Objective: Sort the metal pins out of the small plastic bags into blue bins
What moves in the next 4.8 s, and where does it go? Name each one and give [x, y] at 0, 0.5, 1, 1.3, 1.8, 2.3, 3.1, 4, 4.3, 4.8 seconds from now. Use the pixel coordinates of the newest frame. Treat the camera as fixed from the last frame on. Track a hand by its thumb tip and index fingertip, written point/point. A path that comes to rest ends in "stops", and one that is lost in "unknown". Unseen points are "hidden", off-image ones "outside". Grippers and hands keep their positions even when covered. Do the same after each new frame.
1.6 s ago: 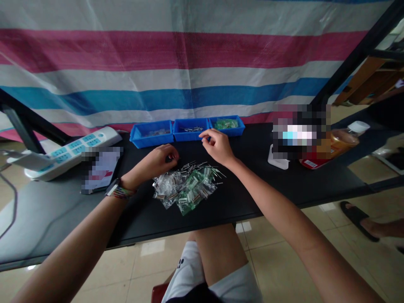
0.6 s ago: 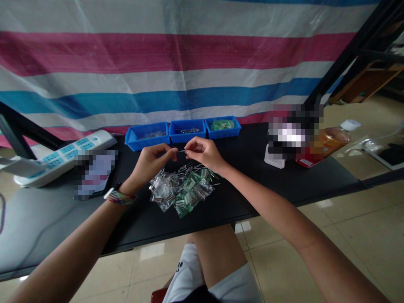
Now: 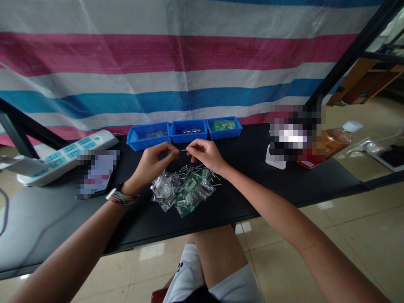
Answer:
thin metal pin: hidden hidden hidden hidden [184, 155] [184, 154] [184, 152] [185, 150] [186, 150] [199, 133]
left hand: [180, 153]/[178, 156] [178, 150]/[179, 160] [186, 168]/[189, 166] [185, 167]/[185, 167] [185, 159]/[181, 158] [185, 156]/[180, 157] [181, 152]/[178, 162] [180, 152]/[180, 157] [181, 152]/[180, 158] [183, 165]/[186, 164]
right hand: [183, 149]/[188, 151] [188, 148]/[193, 147] [199, 138]/[196, 130] [196, 144]/[191, 143] [186, 156]/[184, 154] [183, 155]/[187, 153] [184, 152]/[189, 151] [186, 149]/[192, 148] [187, 148]/[193, 148] [201, 132]/[204, 134]

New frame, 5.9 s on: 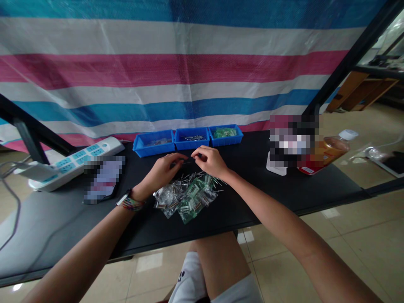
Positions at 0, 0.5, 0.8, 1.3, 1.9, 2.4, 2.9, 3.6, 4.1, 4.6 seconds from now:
left hand: [184, 163]/[188, 159] [185, 159]/[178, 155] [184, 160]/[180, 153] [188, 163]/[188, 154] [187, 160]/[187, 160] [185, 158]/[182, 161] [184, 156]/[181, 162] [183, 158]/[181, 160] [183, 156]/[183, 163] [174, 155]/[177, 158]
right hand: [196, 158]/[192, 160] [188, 164]/[186, 164] [187, 162]/[187, 163] [189, 163]/[187, 163] [189, 161]/[191, 163] [189, 156]/[193, 157] [191, 159]/[193, 158] [188, 155]/[193, 155] [192, 156]/[196, 154] [209, 141]/[204, 138]

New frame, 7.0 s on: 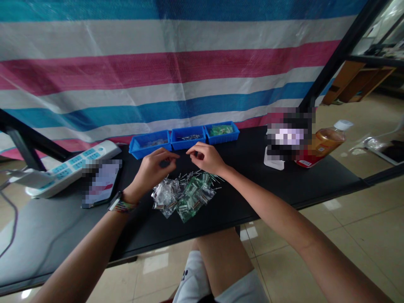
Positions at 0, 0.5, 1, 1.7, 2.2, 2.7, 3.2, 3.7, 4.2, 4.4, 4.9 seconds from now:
left hand: [175, 162]/[180, 159] [180, 156]/[180, 157] [180, 162]/[182, 164] [183, 170]/[186, 169] [182, 169]/[184, 169] [181, 166]/[183, 167] [177, 163]/[178, 164] [177, 163]/[180, 164] [179, 162]/[180, 164] [178, 162]/[180, 163] [181, 175]/[177, 176]
right hand: [191, 157]/[187, 157] [172, 170]/[175, 165] [180, 161]/[186, 156] [183, 166]/[189, 161] [182, 162]/[189, 163] [183, 164]/[190, 158] [185, 157]/[190, 159] [186, 153]/[192, 158] [189, 157]/[193, 155] [190, 154]/[194, 155] [198, 144]/[197, 136]

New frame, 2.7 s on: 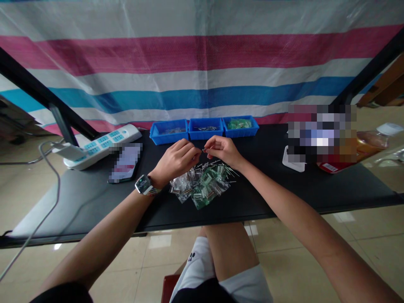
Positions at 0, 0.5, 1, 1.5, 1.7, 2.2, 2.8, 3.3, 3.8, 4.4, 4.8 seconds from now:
left hand: [199, 155]/[201, 156] [195, 151]/[196, 152] [195, 151]/[197, 152] [196, 151]/[197, 153] [196, 151]/[197, 152] [196, 163]/[192, 164] [199, 154]/[198, 154] [200, 148]/[198, 145] [199, 147]/[197, 152] stops
right hand: [201, 152]/[207, 148] [204, 145]/[207, 149] [206, 142]/[209, 148] [208, 147]/[211, 145] [209, 143]/[212, 145] [216, 134]/[215, 127] [210, 143]/[209, 143] [202, 150]/[204, 145] [206, 143]/[206, 142] [204, 144]/[208, 144] [205, 143]/[209, 144]

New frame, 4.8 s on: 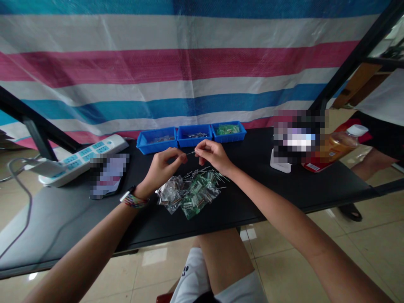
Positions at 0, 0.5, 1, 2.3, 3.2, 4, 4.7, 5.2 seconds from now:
thin metal pin: [191, 153] [202, 139] hidden hidden hidden hidden hidden hidden
left hand: [187, 156]/[185, 163] [190, 171]/[189, 171] [188, 172]/[189, 172] [186, 154]/[183, 160] [186, 154]/[184, 163] [188, 155]/[187, 163] [187, 153]/[185, 160] [187, 155]/[186, 160]
right hand: [193, 151]/[197, 151] [203, 140]/[207, 141] [209, 138]/[206, 136] [188, 155]/[192, 153] [190, 153]/[195, 152] stops

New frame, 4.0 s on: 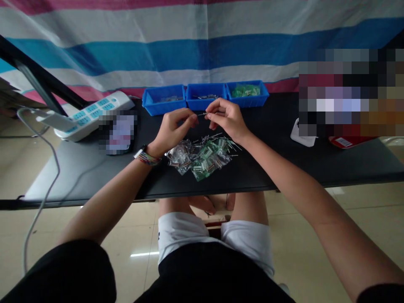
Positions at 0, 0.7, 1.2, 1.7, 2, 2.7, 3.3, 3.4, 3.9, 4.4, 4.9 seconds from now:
thin metal pin: hidden hidden hidden hidden hidden [211, 125] [204, 119] [204, 119] [204, 120] [203, 118] hidden
left hand: [197, 115]/[196, 126] [196, 113]/[194, 122] [197, 115]/[194, 122] [195, 117]/[196, 121] [198, 130]/[202, 131] [203, 130]/[205, 128] [200, 120]/[198, 123] [199, 118]/[196, 125] [199, 121]/[198, 124] [198, 117]/[196, 125] [200, 135]/[204, 134]
right hand: [202, 113]/[206, 110] [204, 114]/[208, 111] [202, 113]/[208, 113] [221, 103]/[216, 95] [219, 112]/[215, 112] [218, 128]/[218, 127] [207, 122]/[210, 118] [207, 122]/[211, 119] [205, 117]/[210, 120] [207, 118]/[212, 117] [219, 109]/[215, 109]

